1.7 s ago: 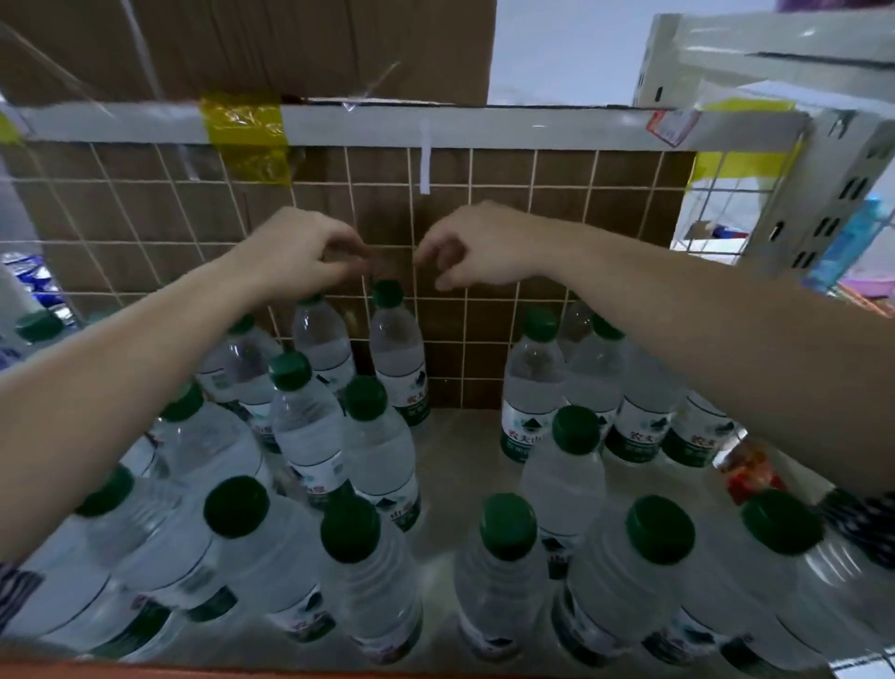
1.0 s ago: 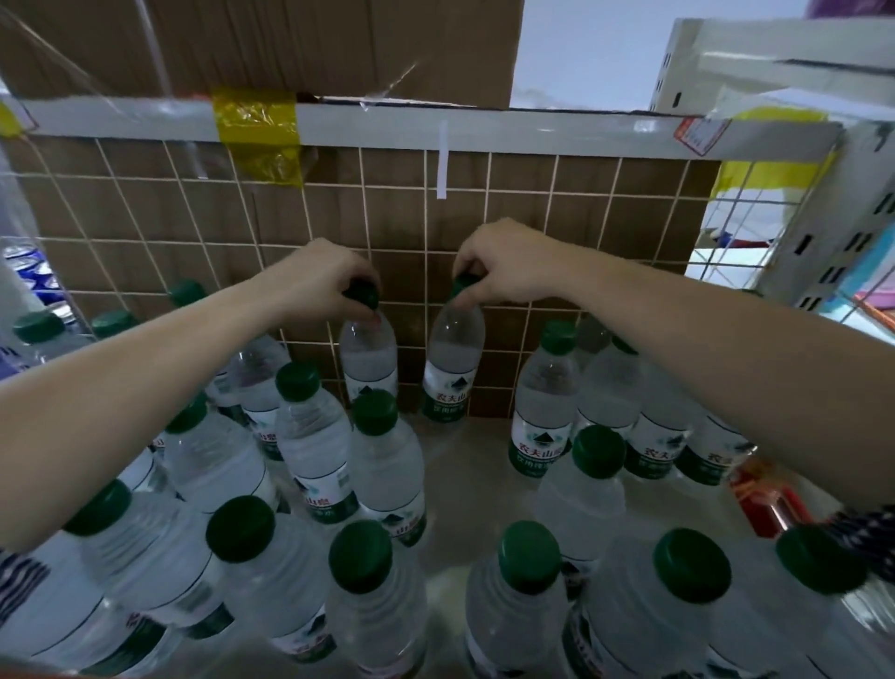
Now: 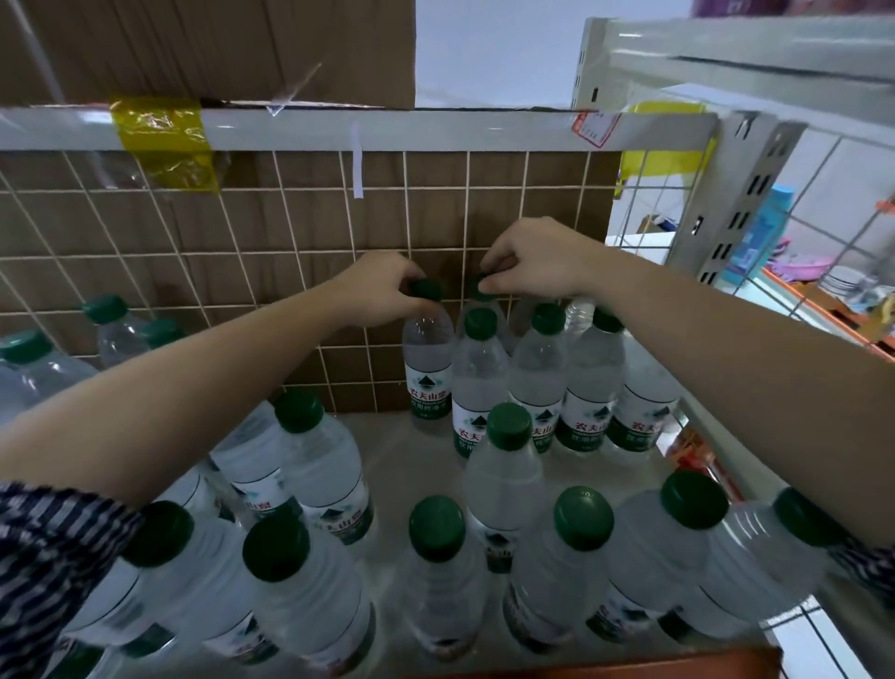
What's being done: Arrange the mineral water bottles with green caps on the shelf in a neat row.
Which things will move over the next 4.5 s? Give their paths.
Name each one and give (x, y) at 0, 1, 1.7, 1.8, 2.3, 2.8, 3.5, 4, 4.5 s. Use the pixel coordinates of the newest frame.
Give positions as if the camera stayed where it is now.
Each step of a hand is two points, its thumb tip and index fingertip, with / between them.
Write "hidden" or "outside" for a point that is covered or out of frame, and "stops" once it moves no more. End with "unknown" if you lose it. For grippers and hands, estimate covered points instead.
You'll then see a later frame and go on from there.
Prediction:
green-capped water bottle: (652, 557) (645, 562) (650, 615) (650, 598) (648, 519) (631, 493) (610, 422) (625, 422) (731, 597)
green-capped water bottle: (741, 567) (735, 568) (712, 540) (695, 525) (704, 505) (675, 411) (674, 415) (702, 431) (792, 624)
left hand: (444, 308)/(432, 295) (734, 547)/(684, 479) (736, 525)/(726, 407) (727, 546)/(704, 437) (659, 594)/(583, 527) (647, 580)/(584, 514) (623, 503)/(578, 462) (629, 482)/(588, 442) (735, 419)/(719, 352)
right hand: (476, 283)/(477, 267) (726, 541)/(728, 459) (683, 616)/(743, 505) (671, 627)/(727, 533) (679, 616)/(729, 537) (645, 499)/(677, 444) (643, 495)/(677, 449) (666, 485)/(712, 443) (738, 389)/(706, 346)

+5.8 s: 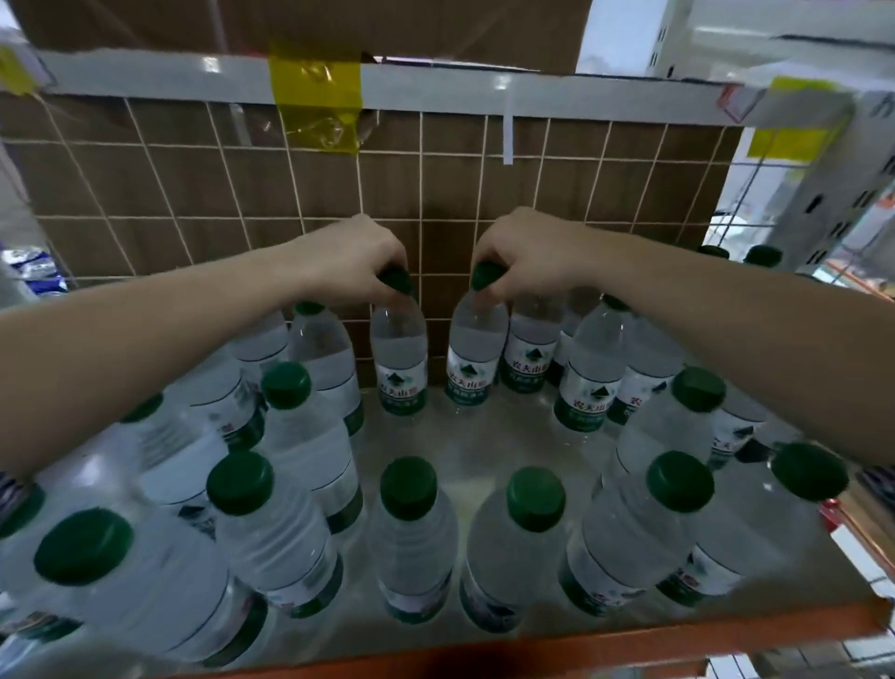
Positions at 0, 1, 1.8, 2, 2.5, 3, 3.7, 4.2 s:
green-capped water bottle: (399, 343) (432, 329) (427, 342) stops
green-capped water bottle: (477, 336) (485, 331) (482, 319) stops
green-capped water bottle: (413, 543) (413, 543) (422, 524) (435, 452) (458, 379) (488, 364) (479, 377) (479, 377)
green-capped water bottle: (510, 553) (510, 553) (514, 542) (528, 450) (541, 362) (547, 361) (528, 378) (528, 378)
green-capped water bottle: (327, 367) (327, 367) (327, 367) (327, 367) (327, 367) (327, 367) (327, 367) (270, 335)
green-capped water bottle: (263, 347) (263, 347) (263, 347) (263, 347) (263, 347) (263, 347) (263, 347) (217, 341)
left hand: (415, 302)/(405, 281) (427, 280)/(423, 260) (448, 490)/(443, 440) (444, 412)/(461, 384) (472, 341)/(492, 311) (510, 323)/(511, 290) (266, 279)/(277, 248) (257, 297)/(270, 269)
right hand: (476, 295)/(477, 283) (475, 279)/(471, 242) (510, 524)/(489, 471) (537, 409)/(519, 375) (547, 320)/(543, 298) (543, 320)/(540, 298) (339, 287)/(320, 248) (321, 297)/(313, 273)

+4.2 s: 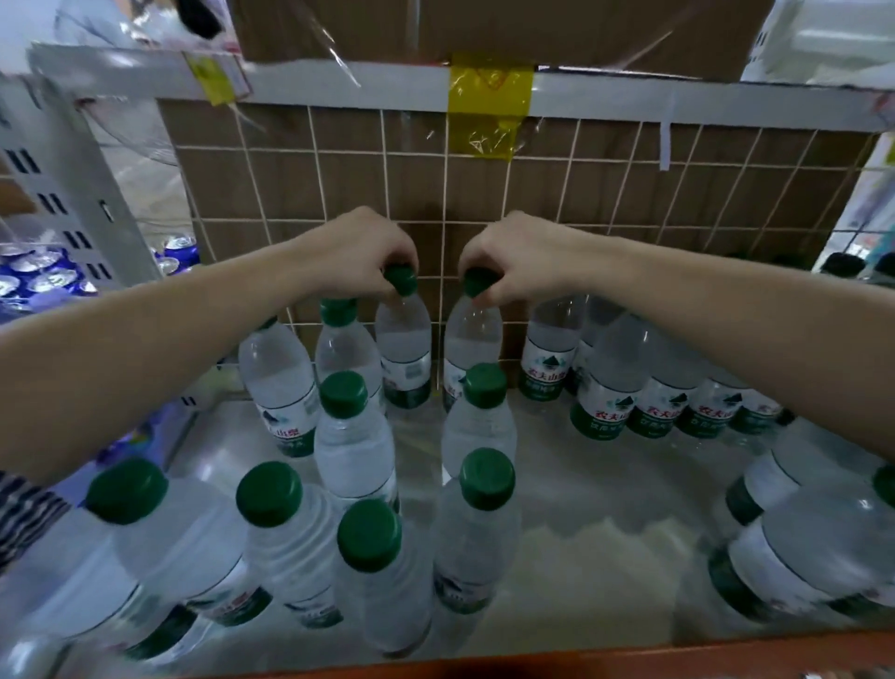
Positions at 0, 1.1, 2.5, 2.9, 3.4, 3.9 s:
green-capped water bottle: (473, 336) (503, 333) stops
green-capped water bottle: (404, 340) (451, 332) stops
green-capped water bottle: (347, 353) (347, 353) (389, 330) (392, 331) (412, 330) (412, 330)
green-capped water bottle: (280, 385) (280, 385) (333, 329) (337, 331) (349, 325) (349, 325)
left hand: (404, 298)/(412, 271) (467, 290)/(438, 271) (340, 300)/(347, 273) (342, 304)/(339, 272) (514, 280)/(503, 268) (872, 463)/(827, 434)
right hand: (473, 299)/(459, 275) (509, 289)/(490, 261) (380, 293)/(376, 268) (385, 293)/(379, 249) (559, 289)/(541, 274) outside

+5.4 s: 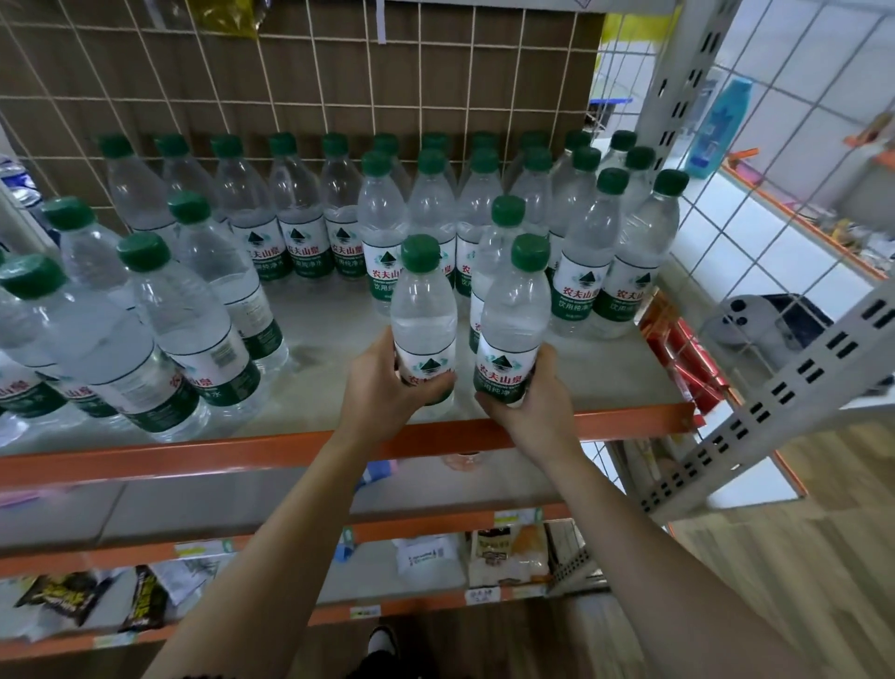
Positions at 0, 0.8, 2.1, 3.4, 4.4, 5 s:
green-capped water bottle: (424, 322) (519, 323) (596, 276) hidden hidden hidden
green-capped water bottle: (512, 322) (650, 290) (650, 282) hidden hidden hidden
green-capped water bottle: (227, 280) (227, 280) (227, 280) (227, 280) (316, 224) (332, 232)
green-capped water bottle: (95, 255) hidden hidden hidden (242, 228) (268, 232)
left hand: (454, 377)/(423, 336) (546, 378)/(499, 332) (613, 338)/(568, 315) (139, 217)/(126, 199) (246, 192)/(242, 174) (271, 196)/(270, 175)
right hand: (474, 395)/(513, 346) (600, 357)/(638, 308) (629, 391)/(639, 382) (239, 235)/(224, 220) (286, 179)/(294, 150) (314, 191)/(311, 164)

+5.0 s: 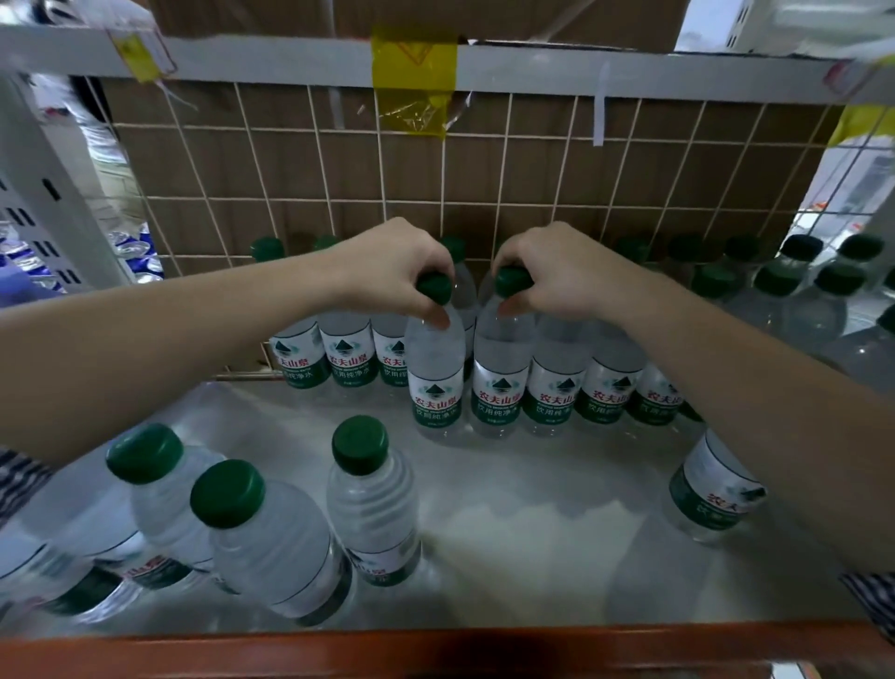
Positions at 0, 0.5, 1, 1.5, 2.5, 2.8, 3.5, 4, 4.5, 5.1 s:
green-capped water bottle: (502, 350) (501, 357) (482, 395) stops
green-capped water bottle: (435, 353) (443, 357) (436, 374) (428, 393) stops
green-capped water bottle: (373, 501) (373, 501) (377, 501) (371, 386) (373, 366) (345, 390) (322, 361) stops
green-capped water bottle: (277, 546) (277, 546) (311, 511) (327, 421) (338, 353) (329, 358) (323, 354) stops
green-capped water bottle: (175, 497) (175, 497) (175, 497) (175, 497) (175, 497) (175, 497) (231, 512) (456, 458) (470, 464) (565, 422)
green-capped water bottle: (112, 532) (112, 532) (112, 532) (112, 532) (112, 532) (112, 532) (122, 523) (350, 471) (357, 469) (455, 450)
left hand: (452, 318)/(447, 290) (445, 308)/(452, 273) (249, 586)/(275, 483) (292, 397)/(246, 379) (343, 302)/(302, 296) (292, 299)/(297, 283) (149, 457)/(121, 446) (406, 409)/(374, 384) (403, 429)/(383, 377) (485, 382)/(461, 353)
right hand: (497, 309)/(489, 274) (501, 295)/(486, 261) (306, 496)/(342, 442) (327, 337)/(366, 317) (363, 309)/(377, 293) (322, 306)/(327, 282) (180, 473)/(228, 426) (428, 407)/(433, 365) (450, 412)/(473, 380) (552, 379)/(571, 340)

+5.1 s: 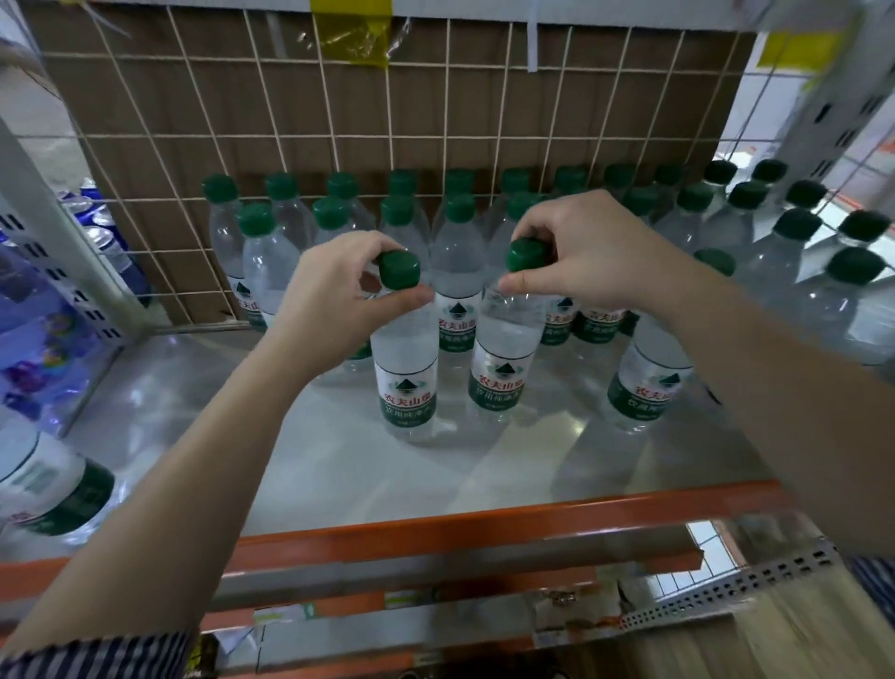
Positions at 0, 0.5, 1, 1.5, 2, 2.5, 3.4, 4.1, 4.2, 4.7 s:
green-capped water bottle: (508, 329) (607, 299) (670, 267) (691, 306) (693, 307) (679, 335) (679, 335) (679, 335) (679, 335) hidden
green-capped water bottle: (404, 343) (566, 305) (660, 302) (713, 292) (760, 262) (755, 303) (755, 303) (755, 303) (755, 303) hidden
green-capped water bottle: (657, 357) (657, 357) (657, 357) (657, 357) (657, 357) (657, 357) (574, 314) (575, 307) (574, 305) hidden
left hand: (431, 290)/(409, 268) (566, 267)/(545, 244) (632, 259)/(610, 242) (665, 255)/(650, 238) (684, 254)/(675, 238) (655, 257)/(647, 229) (472, 393)/(464, 382) (467, 405)/(457, 393) (461, 403)/(452, 391) (157, 396)/(145, 363)
right hand: (491, 285)/(509, 253) (601, 263)/(607, 233) (663, 257)/(654, 230) (708, 262)/(700, 230) (712, 264)/(711, 231) (727, 233)/(708, 229) (591, 273)/(580, 241) (586, 261)/(579, 214) (577, 255)/(572, 209) (236, 356)/(226, 334)

